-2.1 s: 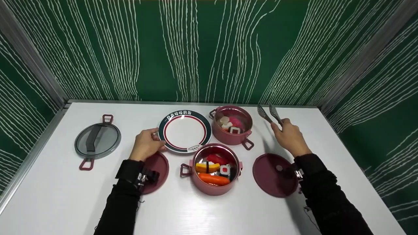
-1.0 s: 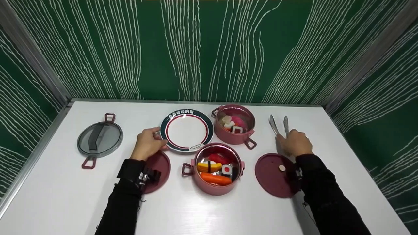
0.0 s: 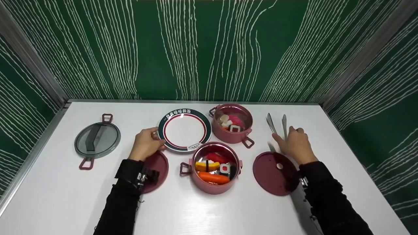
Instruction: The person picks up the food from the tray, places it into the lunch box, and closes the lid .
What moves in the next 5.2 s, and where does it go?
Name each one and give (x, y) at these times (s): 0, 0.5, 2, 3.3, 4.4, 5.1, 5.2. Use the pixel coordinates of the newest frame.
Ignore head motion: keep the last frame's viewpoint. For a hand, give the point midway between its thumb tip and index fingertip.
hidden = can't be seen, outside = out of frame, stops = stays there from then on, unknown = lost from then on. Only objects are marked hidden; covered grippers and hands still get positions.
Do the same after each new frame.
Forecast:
pink lunch box bowl with sausage and sushi: (214, 167) (214, 167) (214, 173) (216, 190) stops
left hand: (170, 133) (165, 127) (209, 173) (211, 191) stops
right hand: (289, 132) (280, 135) (241, 172) (299, 161) (301, 170) (302, 165) (301, 164)

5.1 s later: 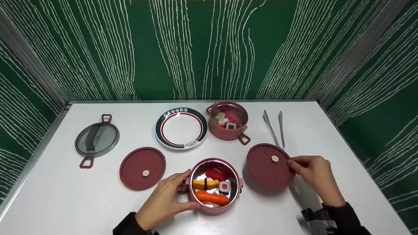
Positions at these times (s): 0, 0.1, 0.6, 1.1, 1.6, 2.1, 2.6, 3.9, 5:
maroon inner lid with cream valve: (270, 166) (269, 166) (258, 167) (235, 171) (218, 179) (215, 181) stops
left hand: (206, 186) (206, 186) (206, 185) (206, 185) (207, 184) (207, 185) (205, 184) (205, 184) (220, 181)
right hand: (296, 160) (295, 159) (284, 157) (261, 158) (244, 164) (242, 167) (241, 174) (238, 182) (229, 178)

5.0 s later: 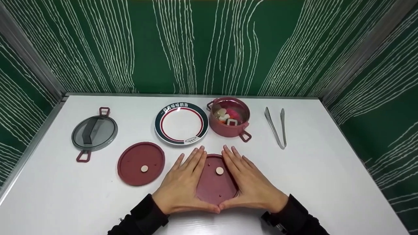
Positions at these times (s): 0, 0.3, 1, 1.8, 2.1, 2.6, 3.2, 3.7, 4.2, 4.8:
pink lunch box bowl with sausage and sushi: (216, 185) (215, 185) (215, 185) (214, 185) (207, 183) (205, 184) stops
pink lunch box bowl with assorted toy food: (229, 117) (229, 117) (229, 117) (229, 117) (229, 117) (229, 117) (229, 116) (231, 118) (241, 132) (250, 145)
maroon inner lid with cream valve: (216, 181) (216, 181) (215, 181) (214, 180) (207, 180) (205, 180) stops
right hand: (230, 176) (229, 176) (233, 175) (231, 174) (224, 174) (238, 146) (254, 125) (257, 127) (271, 140) (281, 150)

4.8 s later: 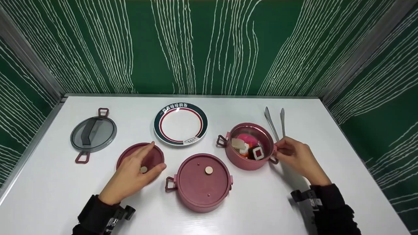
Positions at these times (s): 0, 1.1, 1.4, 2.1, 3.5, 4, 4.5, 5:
maroon inner lid with cream valve: (140, 164) (141, 164) (141, 164) (145, 162) (249, 142) stops
left hand: (168, 152) (155, 161) (154, 161) (156, 159) (256, 140) (261, 144) (259, 140) (247, 139)
right hand: (281, 150) (279, 141) (279, 141) (280, 140) (278, 140) (278, 140) (277, 139) (266, 139)

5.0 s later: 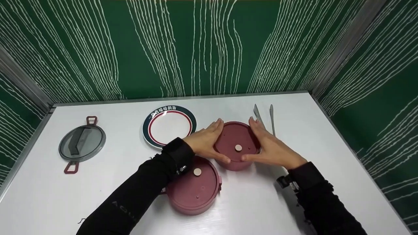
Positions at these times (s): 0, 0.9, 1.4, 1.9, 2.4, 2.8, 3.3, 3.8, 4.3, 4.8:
maroon inner lid with cream valve: (193, 183) (193, 183) (193, 183) (193, 183) (193, 183) (193, 183) (193, 183) (193, 183) (194, 182) (198, 190)
left hand: (234, 138) (234, 139) (233, 138) (233, 137) (233, 137) (229, 136) (200, 147) (178, 183) (184, 186) (191, 194)
right hand: (254, 136) (248, 137) (249, 137) (252, 137) (252, 137) (253, 136) (240, 154) (224, 176) (221, 177) (225, 187)

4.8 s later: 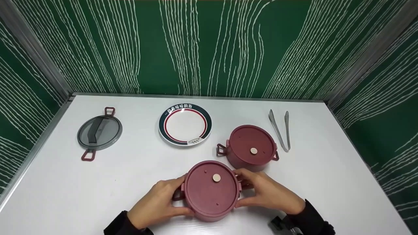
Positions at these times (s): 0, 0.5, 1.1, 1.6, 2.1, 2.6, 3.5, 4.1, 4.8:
pink lunch box bowl with sausage and sushi: (211, 193) (213, 195) (219, 198) stops
pink lunch box bowl with assorted toy food: (251, 150) (251, 150) (251, 150) (251, 150) (251, 150) (246, 150) (237, 143) (222, 174) (219, 186)
maroon inner lid with cream valve: (211, 189) (213, 191) (218, 193) (218, 193) (218, 193) (218, 193) (218, 193) (218, 193) hidden
maroon inner lid with cream valve: (251, 145) (251, 145) (251, 145) (251, 145) (252, 145) (247, 144) (237, 138) (223, 170) (220, 183)
left hand: (205, 192) (208, 195) (202, 184) (221, 143) (240, 150) (236, 151) (225, 142) (209, 172) (208, 188)
right hand: (239, 188) (242, 193) (253, 182) (286, 148) (272, 152) (268, 152) (262, 146) (252, 172) (248, 185)

